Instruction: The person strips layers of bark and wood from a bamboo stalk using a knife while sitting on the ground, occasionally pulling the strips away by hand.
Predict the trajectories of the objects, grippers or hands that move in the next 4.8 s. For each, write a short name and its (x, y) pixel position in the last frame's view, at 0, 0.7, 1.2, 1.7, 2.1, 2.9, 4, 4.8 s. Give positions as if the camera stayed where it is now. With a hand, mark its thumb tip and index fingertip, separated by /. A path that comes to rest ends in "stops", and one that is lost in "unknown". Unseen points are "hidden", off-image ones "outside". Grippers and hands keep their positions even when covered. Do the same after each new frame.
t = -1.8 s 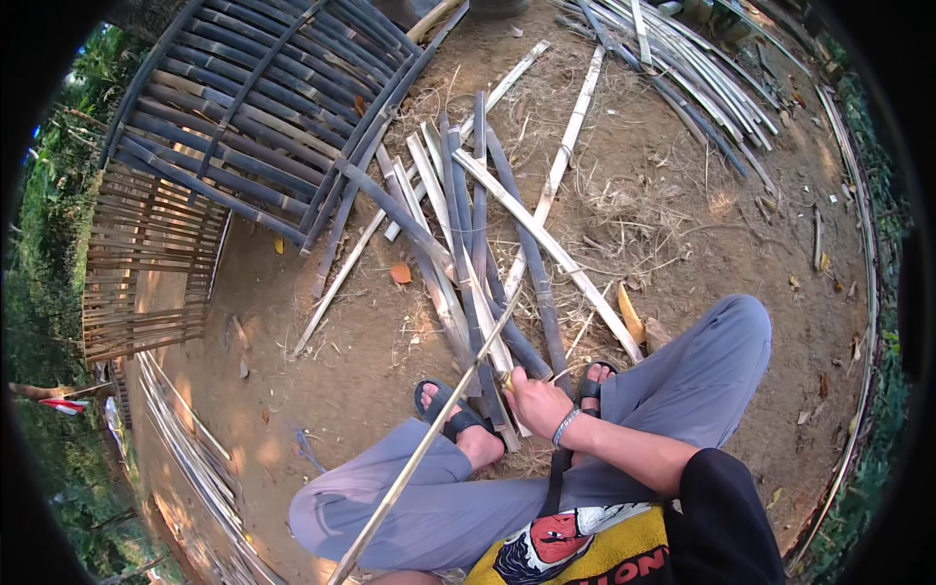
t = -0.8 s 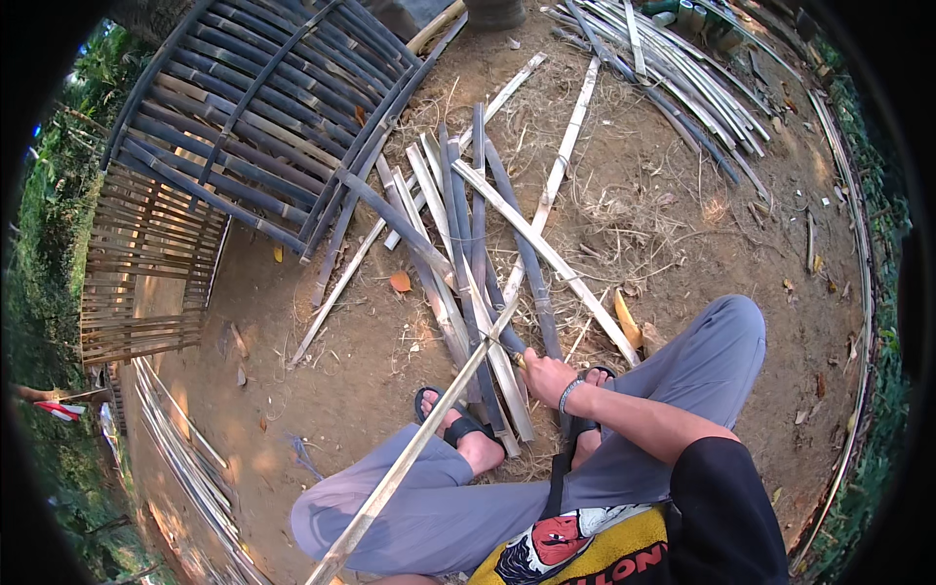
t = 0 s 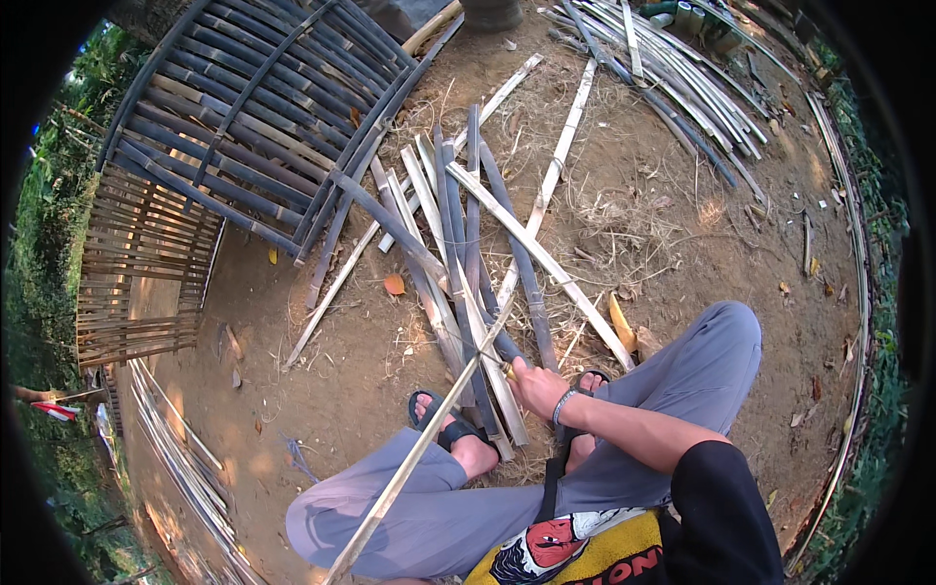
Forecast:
long flat bamboo strip: (411, 459) (410, 465) (436, 467) (430, 469) (406, 461) (414, 464) hidden (412, 465)
knife with yellowish handle: (500, 364) (514, 348) (533, 344) (505, 365) (502, 353) (493, 359) (510, 366) (513, 349)
right hand: (513, 380)/(526, 374) (523, 361)/(534, 356) (543, 355)/(552, 349) (518, 381)/(530, 371) (506, 372)/(520, 369) (513, 374)/(525, 366) (530, 377)/(540, 366) (520, 362)/(532, 356)

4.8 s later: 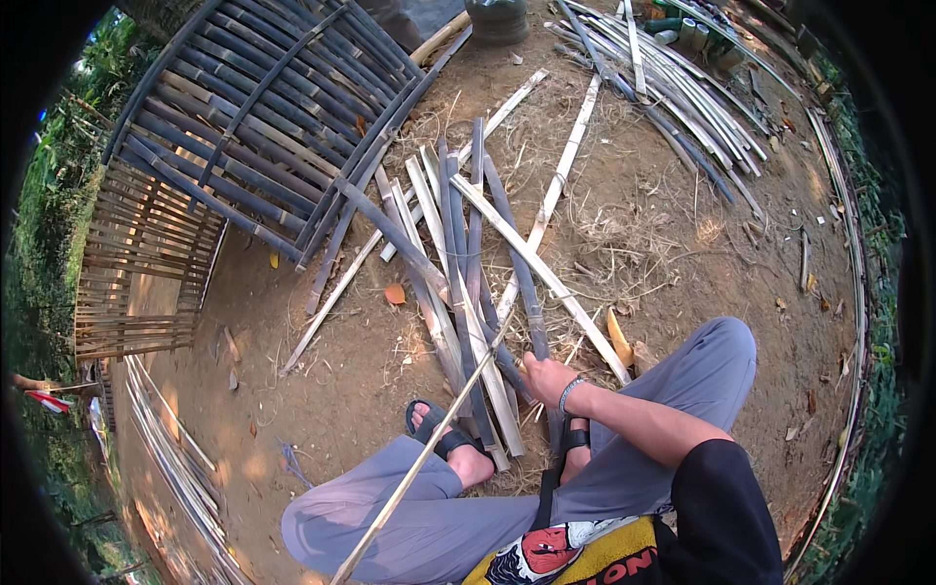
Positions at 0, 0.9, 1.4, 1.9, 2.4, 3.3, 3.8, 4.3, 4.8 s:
long flat bamboo strip: (412, 471) (407, 468) (404, 454) (400, 454) (403, 447) (407, 440) (397, 446) (373, 456) (369, 456)
knife with yellowish handle: (513, 360) (528, 350) (502, 358) (495, 362) (532, 331) (535, 327) (501, 357) (506, 360) (493, 370)
right hand: (520, 373)/(532, 367) (531, 368)/(539, 362) (520, 368)/(529, 362) (514, 372)/(524, 368) (521, 353)/(529, 347) (532, 345)/(535, 341) (514, 370)/(518, 364) (511, 371)/(521, 368) (510, 377)/(519, 373)

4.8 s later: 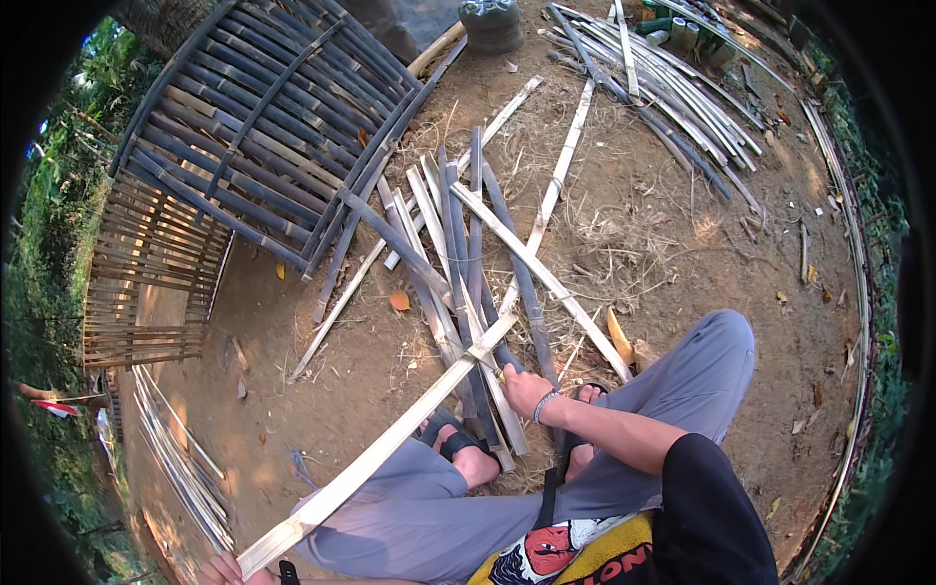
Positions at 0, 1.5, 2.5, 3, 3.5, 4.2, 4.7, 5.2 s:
long flat bamboo strip: (374, 455) (351, 445) (352, 448) (351, 447) (355, 442) (351, 442) (352, 448) (348, 452)
knife with yellowish handle: (496, 371) (472, 370) (486, 365) (502, 355) (499, 353) (532, 331) (514, 347) (521, 344)
left hand: outside (175, 556)/(196, 537) (175, 565)/(196, 544) stops
right hand: (512, 378)/(521, 374) (485, 381)/(496, 375) (504, 372)/(513, 368) (509, 365)/(517, 362) (508, 361)/(519, 358) (526, 350)/(533, 346) (522, 353)/(530, 350) (525, 355)/(529, 356)

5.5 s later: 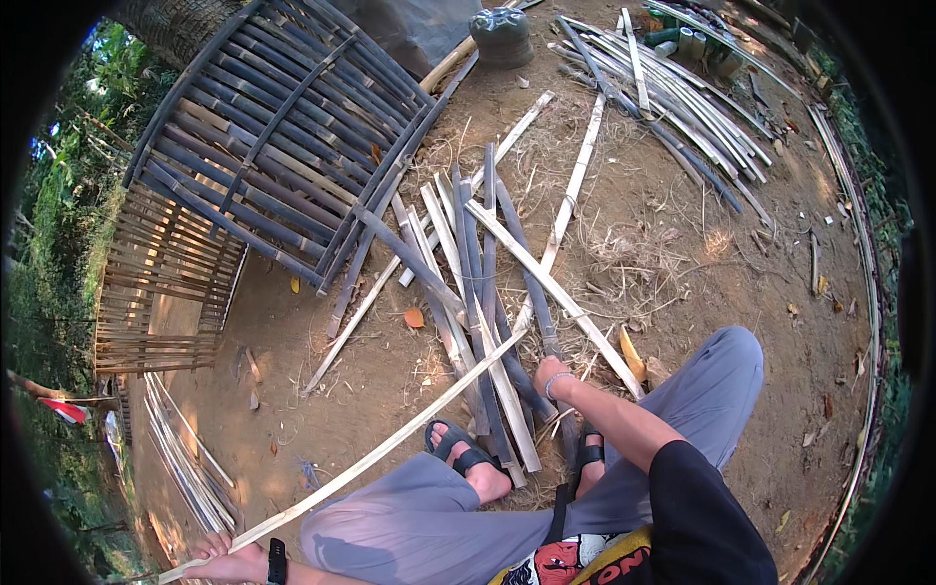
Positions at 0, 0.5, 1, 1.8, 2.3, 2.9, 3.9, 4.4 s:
long flat bamboo strip: (366, 462) (292, 527) (239, 504) (207, 506) (220, 573) outside (276, 574) (277, 550)
knife with yellowish handle: (544, 360) (405, 478) (441, 423) (414, 428) (409, 460) (417, 478) (416, 478) (434, 471)
left hand: (182, 575)/(204, 555) outside/(206, 573) (127, 539)/(156, 521) (97, 531)/(91, 480) outside/(144, 566) unknown
right hand: (535, 380)/(544, 370) (431, 491)/(438, 476) (451, 446)/(464, 435) (428, 467)/(445, 442) (433, 502)/(452, 483) (450, 519)/(473, 505) (453, 519)/(477, 502) (450, 508)/(468, 486)

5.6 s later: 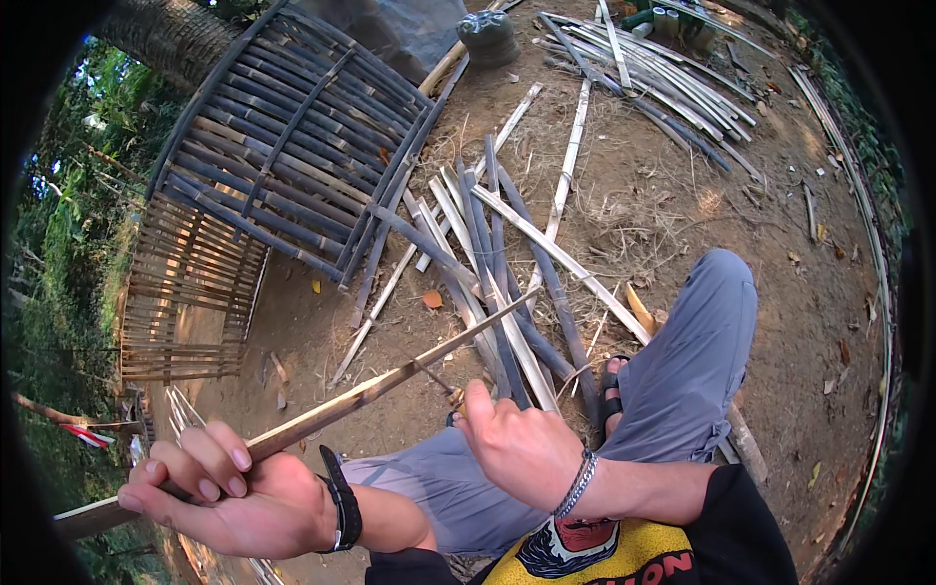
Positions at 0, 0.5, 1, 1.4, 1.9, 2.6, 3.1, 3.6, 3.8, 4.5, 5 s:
long flat bamboo strip: (325, 414) (333, 399) (323, 397) (307, 410) (299, 443) (289, 473) (299, 479) (314, 452) (321, 439) (334, 395) (332, 381)
knife with yellowish handle: (445, 388) (473, 365) (431, 378) (417, 387) (465, 380) (450, 423) (477, 398) (511, 360) (482, 366) (492, 331) (519, 313)
left hand: (128, 494)/(171, 480) (120, 486)/(165, 473) (117, 467)/(163, 461) (119, 477)/(166, 464) (140, 518)/(177, 489) (152, 535)/(191, 502) (160, 543)/(197, 517) (151, 525)/(187, 504) (147, 522)/(182, 503) (122, 473)/(162, 464) (116, 451)/(152, 444)
right hand: (494, 424)/(501, 391) (498, 394)/(515, 382) (470, 413)/(485, 391) (453, 428)/(476, 408) (487, 425)/(512, 414) (480, 469)/(504, 452) (492, 450)/(525, 430) (520, 400)/(537, 383) (503, 409)/(521, 395) (514, 363)/(520, 355) (536, 337)/(540, 334)

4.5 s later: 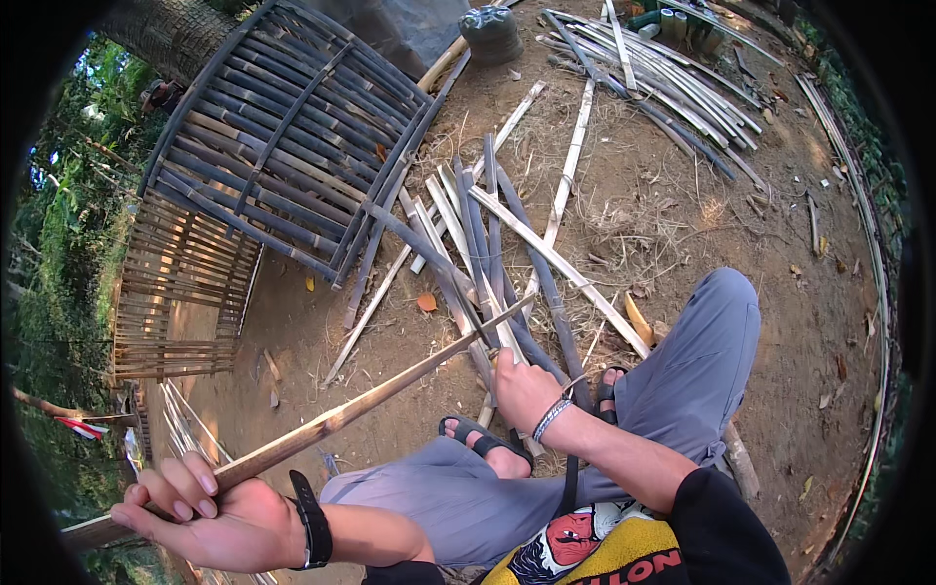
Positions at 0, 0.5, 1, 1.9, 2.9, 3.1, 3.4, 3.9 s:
long flat bamboo strip: (319, 427) (317, 409) (318, 410) (268, 504) (351, 419) (349, 421) (349, 428) (348, 431)
knife with yellowish handle: (487, 342) (515, 322) (522, 319) (440, 402) (461, 370) (449, 386) (461, 366) (454, 387)
left hand: (115, 509)/(152, 500) (107, 485)/(141, 479) (104, 481)/(139, 481) outside (297, 530)/(336, 499) (301, 534)/(341, 501) stops
right hand: (509, 377)/(515, 368) (532, 347)/(536, 344) (534, 340)/(536, 339) (467, 437)/(472, 418) (468, 409)/(485, 396) (467, 408)/(485, 397) (471, 393)/(489, 383) (473, 404)/(491, 394)

